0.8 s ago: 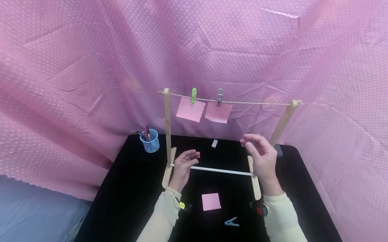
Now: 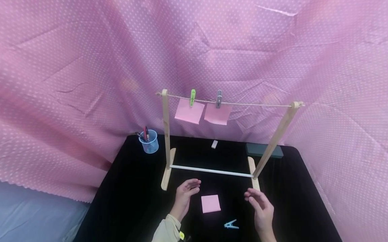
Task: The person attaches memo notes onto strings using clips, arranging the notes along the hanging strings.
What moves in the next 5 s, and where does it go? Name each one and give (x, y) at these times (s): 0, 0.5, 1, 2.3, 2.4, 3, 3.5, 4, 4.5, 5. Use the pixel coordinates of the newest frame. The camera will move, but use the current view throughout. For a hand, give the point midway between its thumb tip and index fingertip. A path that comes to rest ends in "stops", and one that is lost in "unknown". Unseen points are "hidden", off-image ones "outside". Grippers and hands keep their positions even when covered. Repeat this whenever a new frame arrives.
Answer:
pink memo note: (210, 204) (210, 204) (210, 204) (210, 204) (211, 205) (211, 206) (211, 206) (210, 205) (208, 203) (213, 195)
light blue clothespin: (230, 225) (230, 225) (230, 225) (230, 225) (230, 225) (230, 226) (230, 225) (231, 224) (235, 222) (236, 217)
left hand: (196, 184) (198, 194) (198, 197) (200, 198) (200, 198) (200, 201) (200, 202) (200, 201) (199, 198) (204, 189)
right hand: (247, 192) (243, 214) (235, 222) (232, 226) (232, 226) (232, 226) (233, 225) (232, 222) (236, 220) (237, 214)

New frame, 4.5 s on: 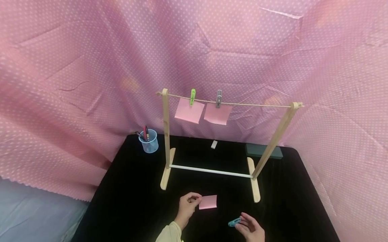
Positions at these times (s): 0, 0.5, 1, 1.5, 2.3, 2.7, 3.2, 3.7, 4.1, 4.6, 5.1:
pink memo note: (208, 202) (212, 194) (224, 177) (238, 156) (252, 134) (255, 127) (257, 120) (257, 117) stops
light blue clothespin: (235, 222) (235, 217) (244, 197) (256, 174) (266, 140) (270, 120) (265, 104) (261, 100) (260, 98) (259, 101) (258, 102)
left hand: (199, 198) (203, 188) (214, 171) (229, 149) (241, 128) (243, 121) (243, 114) (243, 111) (243, 108) stops
right hand: (235, 219) (236, 213) (245, 195) (256, 172) (267, 136) (271, 113) (267, 96) (262, 90) (261, 90) (259, 93) (257, 94)

